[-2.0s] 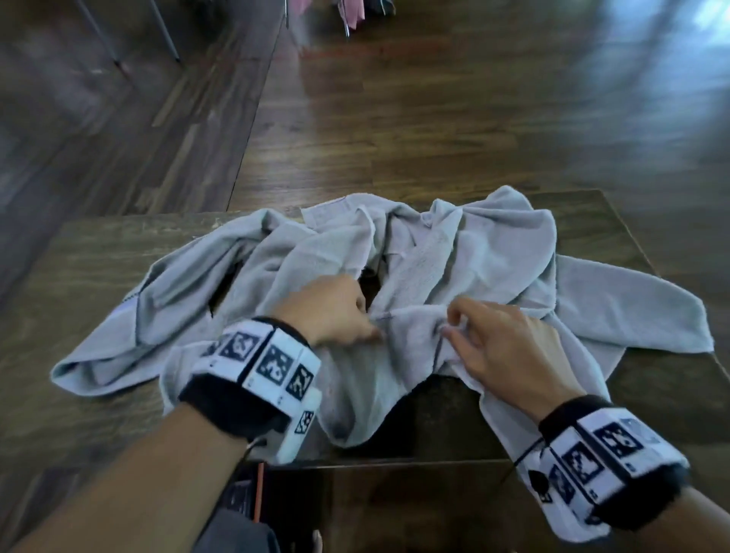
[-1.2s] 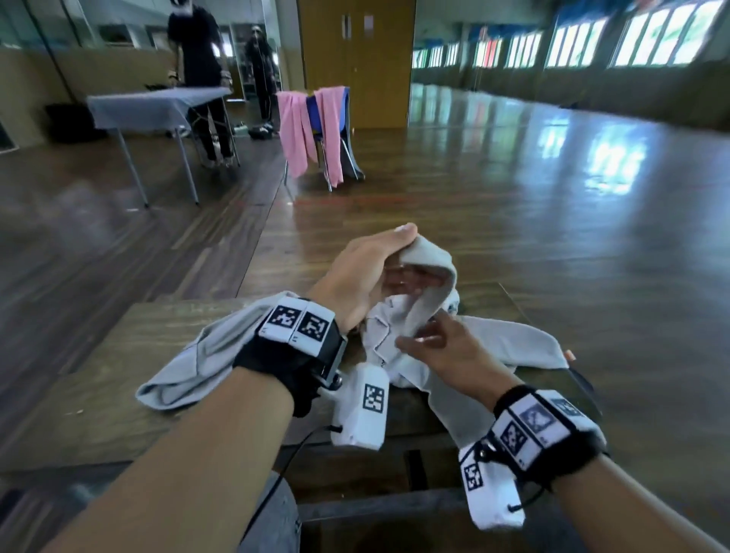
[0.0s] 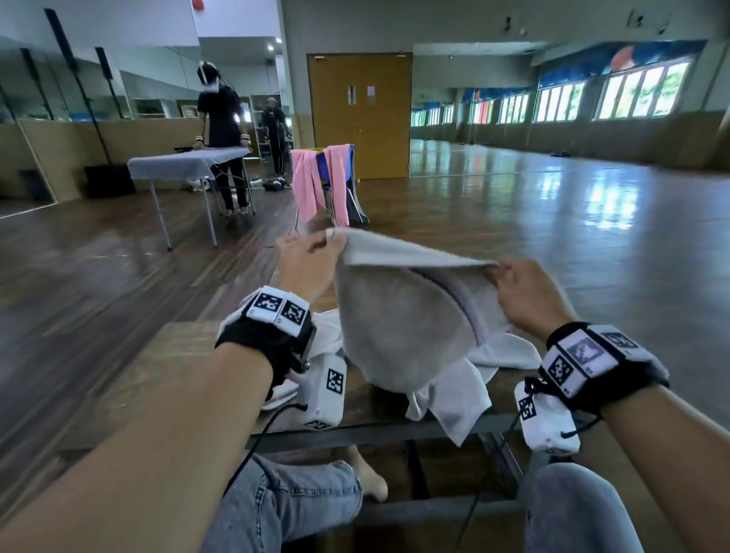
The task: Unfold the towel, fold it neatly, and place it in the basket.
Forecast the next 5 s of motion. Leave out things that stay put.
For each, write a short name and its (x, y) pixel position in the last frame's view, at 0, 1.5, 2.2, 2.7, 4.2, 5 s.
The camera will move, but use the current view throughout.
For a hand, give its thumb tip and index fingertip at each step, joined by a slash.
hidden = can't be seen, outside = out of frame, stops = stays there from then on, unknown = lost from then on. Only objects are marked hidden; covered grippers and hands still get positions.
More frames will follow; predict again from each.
grey towel with checkered stripe: (411, 314) (392, 351) (419, 283) (428, 305) (432, 372) (386, 323)
left hand: (343, 230)/(347, 241) (383, 306)/(370, 308) (374, 263)/(371, 263) (372, 305)/(366, 303) (388, 301)/(387, 303) (325, 258)/(323, 261)
right hand: (489, 265)/(495, 285) (420, 294)/(441, 306) (464, 259)/(465, 261) (491, 305)/(480, 303) (472, 323)/(473, 322) (461, 280)/(465, 279)

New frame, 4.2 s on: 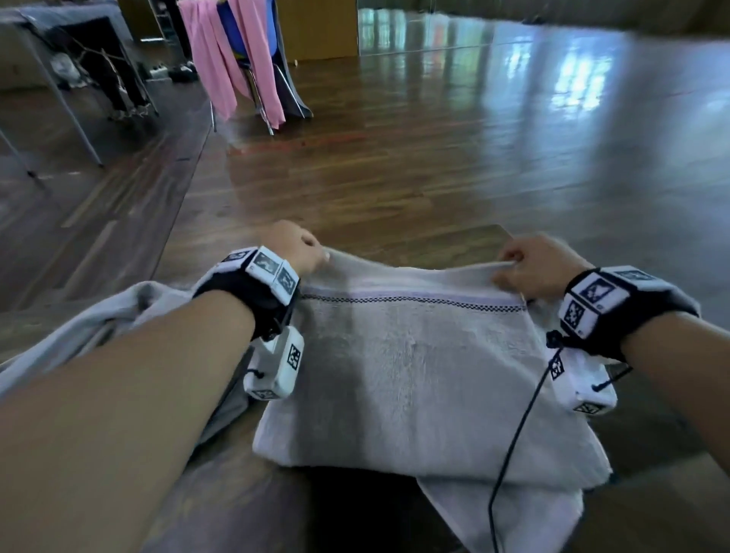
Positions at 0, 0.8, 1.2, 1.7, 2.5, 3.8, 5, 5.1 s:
grey towel with checkered stripe: (422, 371) (274, 430) (246, 551) (287, 532) outside outside (180, 147) hidden
left hand: (329, 250)/(329, 254) outside (53, 374)/(62, 367) (324, 428)/(311, 392) (357, 410)/(350, 412) (401, 418)/(374, 432) unknown
right hand: (492, 276)/(496, 275) (596, 216)/(653, 213) (364, 399)/(373, 408) (316, 415)/(306, 414) (370, 397)/(371, 375) (397, 398)/(396, 400) unknown

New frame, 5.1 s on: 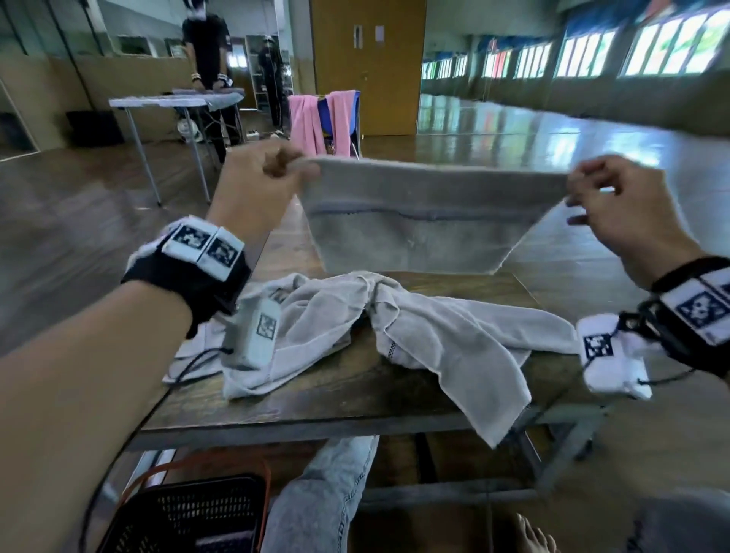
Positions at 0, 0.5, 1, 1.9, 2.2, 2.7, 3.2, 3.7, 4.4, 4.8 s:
grey towel with checkered stripe: (422, 217) (423, 373) (415, 365) (419, 347) (418, 347) (418, 347) (417, 342) (414, 347) stops
left hand: (316, 168)/(315, 166) (347, 365)/(338, 369) (348, 335)/(342, 334) (344, 371)/(337, 358) (349, 363)/(334, 377) (333, 357)/(325, 366) (410, 338)/(404, 321) (412, 351)/(393, 317) (372, 348)/(355, 319) (352, 345)/(331, 361)
right hand: (569, 172)/(566, 180) (515, 370)/(522, 376) (476, 331)/(480, 332) (504, 377)/(509, 377) (492, 376)/(508, 388) (504, 377)/(515, 387) (421, 353)/(423, 327) (411, 360)/(417, 323) (418, 370)/(450, 327) (397, 379)/(412, 337)

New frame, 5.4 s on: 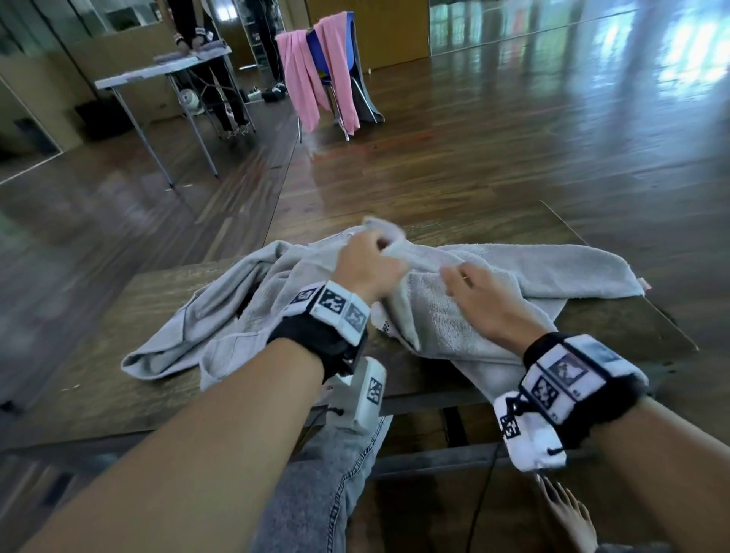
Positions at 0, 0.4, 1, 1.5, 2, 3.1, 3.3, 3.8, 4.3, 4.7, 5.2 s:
grey towel with checkered stripe: (428, 299) (482, 305) (479, 305) (479, 304) (469, 311) (314, 345) (313, 349) (320, 344) (321, 344) (320, 348) (316, 366)
left hand: (405, 262)/(401, 259) (473, 318)/(468, 295) (496, 356)/(492, 322) (516, 339)/(511, 328) (446, 294)/(428, 303) (377, 378)/(356, 329) (355, 347)/(358, 335) (386, 353)/(381, 330) (342, 341)/(341, 308) (331, 339)/(333, 308) (315, 354)/(282, 338)
right hand: (441, 263)/(443, 288) (507, 308)/(501, 306) (503, 317)/(518, 313) (519, 322)/(528, 331) (528, 327)/(526, 325) (385, 346)/(373, 344) (384, 351)/(367, 344) (387, 333)/(378, 325) (336, 342)/(331, 321) (340, 349)/(348, 314) (349, 372)/(358, 331)

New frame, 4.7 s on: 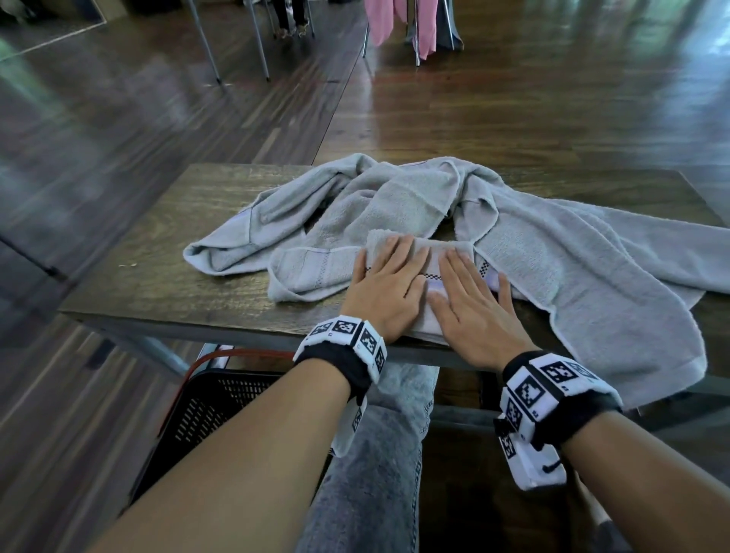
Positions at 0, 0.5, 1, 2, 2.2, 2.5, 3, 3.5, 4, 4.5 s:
grey towel with checkered stripe: (422, 283) (426, 288) (435, 285) (252, 503) (254, 524) (253, 526) (236, 499) stops
grey towel with checkered stripe: (582, 285) (582, 285) (582, 285) (582, 285) (582, 285) (582, 285) (582, 285) (582, 285) (582, 285) (597, 262)
left hand: (418, 276)/(424, 243) (403, 289)/(364, 264) (401, 292)/(384, 287) (209, 541)/(214, 534) outside outside (191, 434)/(203, 438) (385, 265)/(379, 285) (518, 293)/(534, 274) (541, 265)/(543, 254)
right hand: (432, 290)/(441, 253) (441, 316)/(454, 274) (443, 314)/(478, 271) (204, 478)/(198, 448) (219, 476)/(214, 461) (208, 444)/(206, 438) (184, 407)/(181, 403) (427, 270)/(427, 266) (580, 328)/(604, 305) (636, 222)/(635, 236)

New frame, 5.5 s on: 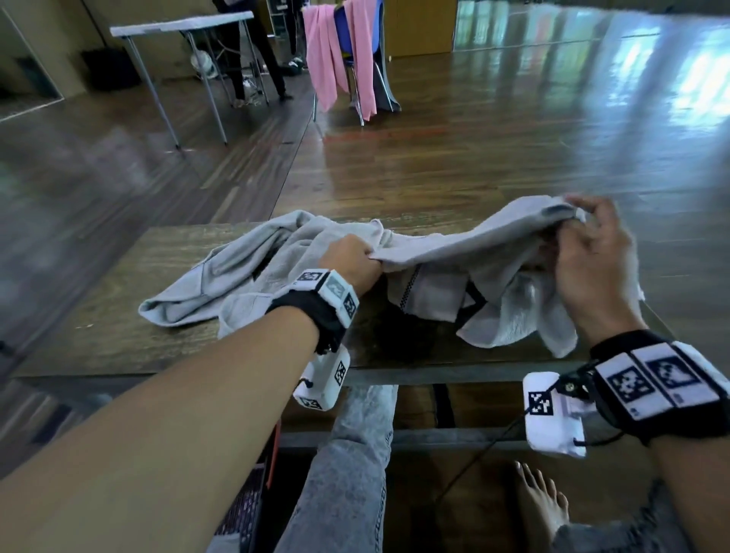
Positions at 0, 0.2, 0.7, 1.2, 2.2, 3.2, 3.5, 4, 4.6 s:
grey towel with checkered stripe: (485, 257) (452, 269) (465, 269) (500, 296) (498, 324) (436, 180) (443, 178) (451, 180) (466, 224)
left hand: (373, 264)/(369, 274) (396, 240)/(394, 254) (422, 233)/(413, 245) (507, 278)/(492, 276) (479, 322)/(465, 326) (367, 167)/(375, 171) (387, 165)/(394, 168) (387, 163)/(392, 168) (377, 234)/(359, 244)
right hand: (567, 221)/(564, 197) (473, 279)/(499, 213) (492, 275)/(519, 241) (514, 275)/(515, 264) (526, 314)/(533, 323) (510, 137)/(515, 141) (521, 133)/(524, 134) (525, 169)/(534, 174) (588, 212)/(597, 217)

